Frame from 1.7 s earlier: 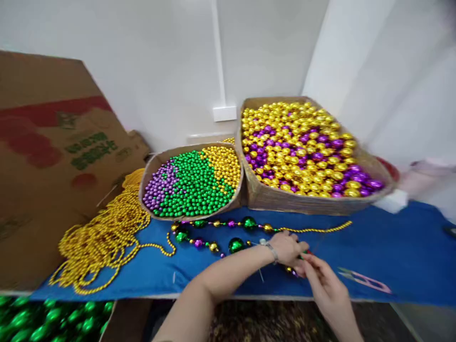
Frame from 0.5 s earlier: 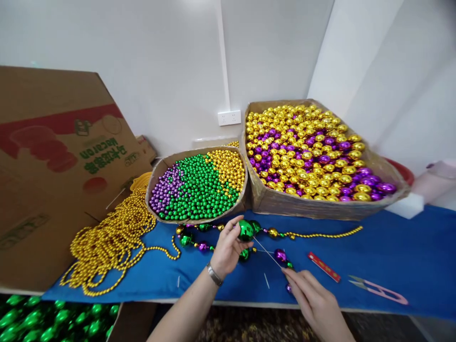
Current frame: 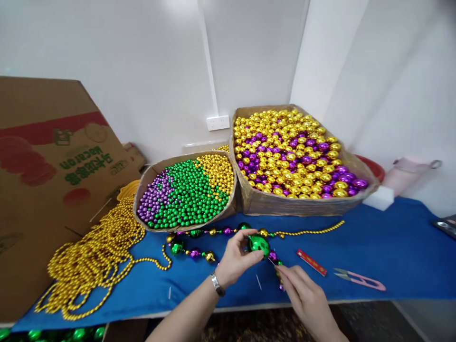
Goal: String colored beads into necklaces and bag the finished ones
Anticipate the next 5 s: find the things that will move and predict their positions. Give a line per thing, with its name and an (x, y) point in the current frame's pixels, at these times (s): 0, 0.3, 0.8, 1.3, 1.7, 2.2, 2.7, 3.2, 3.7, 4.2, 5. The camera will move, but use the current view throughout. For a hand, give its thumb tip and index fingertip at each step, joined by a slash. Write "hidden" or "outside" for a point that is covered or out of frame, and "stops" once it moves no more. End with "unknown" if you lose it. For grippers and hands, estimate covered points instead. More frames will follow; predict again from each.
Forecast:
large green bead: (259, 247) (296, 251) (289, 251) (275, 254) (275, 254) (273, 256) (277, 266) (273, 261) (270, 265) (274, 257) (273, 250)
small gold bead: hidden hidden (268, 225) (253, 226) (252, 227) (252, 229) (257, 240) (246, 232) (243, 239) (256, 240) (265, 233)
long beading needle: (271, 262) (291, 233) (280, 233) (263, 238) (262, 239) (263, 244) (270, 254) (261, 248) (258, 254) (263, 246) hidden
left hand: (263, 254)/(258, 232) (281, 236)/(285, 234) (270, 221)/(272, 219) (252, 225)/(255, 221) (252, 226)/(256, 222) (252, 225)/(256, 223) (256, 236)/(258, 232) (243, 229)/(248, 224) (242, 238)/(246, 231) (249, 239)/(250, 223) (259, 238)/(262, 231)
right hand: (284, 277)/(274, 266) (302, 271)/(296, 268) (300, 273)/(295, 266) (292, 274)/(284, 267) (291, 275)/(283, 267) (291, 277)/(283, 270) (289, 289)/(282, 279) (288, 278)/(279, 270) (287, 284)/(277, 277) (292, 275)/(282, 268) (283, 264)/(279, 267)

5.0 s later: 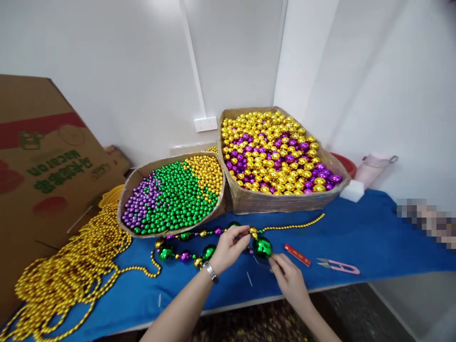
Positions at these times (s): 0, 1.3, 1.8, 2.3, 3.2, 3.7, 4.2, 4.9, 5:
green, purple and gold bead necklace: (210, 245) hidden (219, 241) (207, 246) (206, 248) (212, 247) stops
large green bead: (262, 248) (260, 263) stops
purple oval bead: hidden hidden (233, 197) (228, 215) (234, 227) (254, 243) stops
long beading needle: hidden hidden (254, 225) (244, 239) (248, 241) (243, 229) (244, 227) (246, 229) (247, 229)
left hand: (247, 237)/(250, 230) (245, 164)/(243, 162) (229, 193)/(233, 190) (224, 213)/(226, 211) (239, 228)/(234, 221) (209, 201)/(212, 198) (212, 206)/(218, 204) (231, 208)/(234, 207) (232, 209)/(236, 209)

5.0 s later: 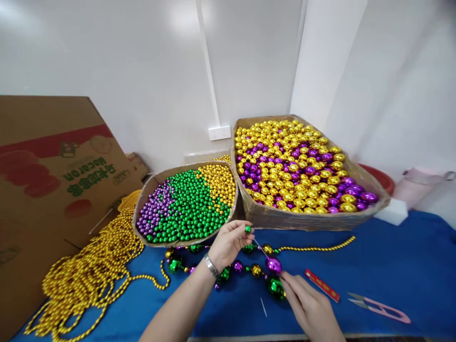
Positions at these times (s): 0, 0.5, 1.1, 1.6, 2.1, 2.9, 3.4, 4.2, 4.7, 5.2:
green, purple and gold bead necklace: (223, 264) (222, 262) (228, 260) (221, 259) (221, 258) (223, 264) (223, 279) (221, 286) (219, 294) (219, 286)
large green bead: (275, 287) (275, 287) (266, 286) (259, 285) (268, 279) (260, 277) (266, 280) (262, 285) (266, 296) (271, 292)
purple oval bead: (274, 266) (284, 268) hidden hidden (294, 262) (271, 256) (286, 276) (277, 284) (276, 289) (276, 293)
small green bead: (248, 229) (269, 249) hidden hidden hidden hidden hidden hidden hidden hidden
long beading needle: (262, 249) (275, 258) (346, 259) (409, 260) hidden hidden (452, 306) stops
left hand: (247, 225)/(250, 224) (273, 248)/(273, 245) (302, 274)/(306, 279) (300, 260)/(301, 267) (302, 241)/(300, 250) (280, 224)/(277, 230) (310, 261)/(305, 265) (310, 261)/(302, 264) (297, 274)/(293, 275) (297, 262)/(293, 262)
right hand: (286, 284)/(277, 271) (295, 283)/(288, 272) (309, 279)/(305, 271) (396, 251)/(391, 257) (358, 240)/(360, 234) (350, 254)/(328, 234) (310, 257)/(282, 244) (331, 216)/(329, 228) (334, 180)/(342, 199) (252, 238)/(246, 236)

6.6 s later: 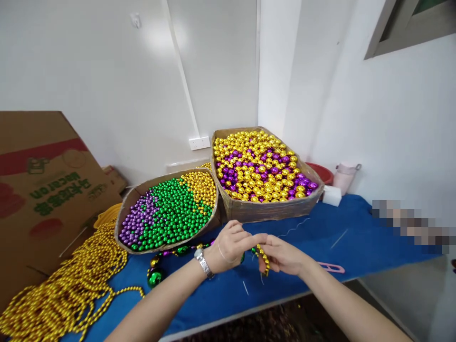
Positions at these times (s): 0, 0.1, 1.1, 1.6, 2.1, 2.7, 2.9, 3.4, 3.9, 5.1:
green, purple and gold bead necklace: (207, 260) (206, 262) (205, 264) (202, 269) (201, 267) (203, 261) (207, 256) (200, 262) (200, 261) (201, 267)
large green bead: hidden hidden (240, 260) (244, 261) (246, 262) (235, 240) (221, 231) (236, 232) (241, 229) (237, 246)
purple oval bead: hidden hidden hidden (239, 254) (246, 254) (238, 230) (227, 214) (231, 226) (238, 229) hidden
left hand: (245, 243)/(266, 234) (244, 244)/(265, 236) (247, 246)/(254, 238) (228, 244)/(230, 250) (232, 241)/(232, 247) (238, 211)/(238, 217) (227, 190)/(227, 197) (227, 232)/(228, 237) (243, 241)/(246, 245) (234, 238)/(235, 244)
right hand: (253, 242)/(247, 251) (252, 245)/(248, 254) (249, 249)/(249, 258) (254, 253)/(258, 262) (271, 233)/(273, 245) (252, 225)/(260, 232) (243, 201)/(255, 206) (241, 226)/(249, 232) (247, 254)/(238, 255) (245, 265)/(241, 262)

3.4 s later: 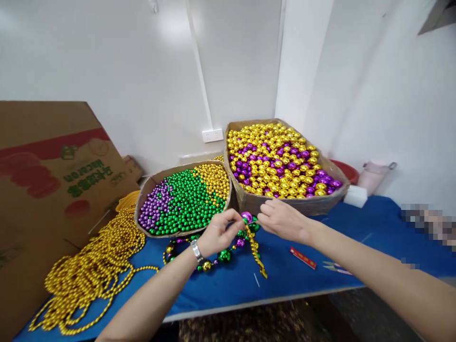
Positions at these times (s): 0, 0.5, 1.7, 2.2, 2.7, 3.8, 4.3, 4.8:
large green bead: (252, 225) (256, 223) (251, 239) (241, 232) (241, 232) hidden (240, 232) (238, 230)
purple oval bead: (247, 219) (253, 222) hidden hidden hidden (236, 246) (234, 242) (237, 240)
left hand: (244, 224)/(244, 229) (258, 234)/(262, 238) (249, 231)/(249, 236) (246, 246)/(247, 252) (243, 248)/(245, 253) (233, 240)/(236, 239) (229, 242)/(240, 240) (236, 240)/(238, 245)
right hand: (257, 219)/(265, 226) (262, 247)/(252, 247) (259, 257)/(254, 254) (251, 231)/(249, 236) (243, 237)/(243, 241) (240, 230)/(240, 237) (242, 238)/(243, 245) (240, 235)/(241, 241)

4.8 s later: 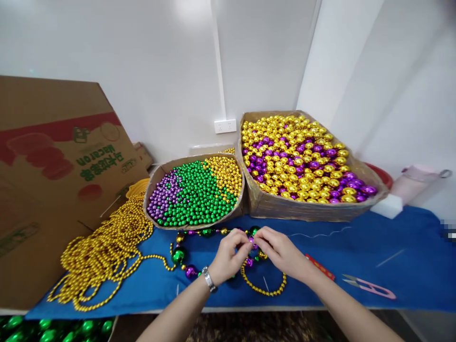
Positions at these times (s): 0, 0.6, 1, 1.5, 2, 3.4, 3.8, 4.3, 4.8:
green, purple and gold bead necklace: (228, 256) (229, 257) (226, 256) (230, 257) (229, 256) (228, 257) (228, 255) (230, 254) (236, 250)
large green bead: (254, 233) (263, 245) (262, 239) hidden hidden (265, 245) (264, 242) hidden hidden
purple oval bead: (253, 243) (256, 242) (251, 244) (250, 244) (248, 240) (257, 245) (256, 246) (281, 253) (289, 249)
left hand: (251, 244)/(252, 248) (231, 226)/(230, 236) (232, 236)/(237, 244) (248, 241)/(250, 250) (242, 236)/(246, 243) (235, 234)/(234, 243) (238, 242)/(239, 252) (279, 241)/(285, 242) (306, 262)/(310, 248)
right hand: (257, 239)/(257, 245) (286, 231)/(285, 245) (280, 251)/(280, 261) (251, 227)/(245, 223) (251, 248)/(247, 250) (283, 237)/(282, 248) (271, 247)/(271, 252) (284, 243)/(282, 252) (327, 221)/(318, 229)

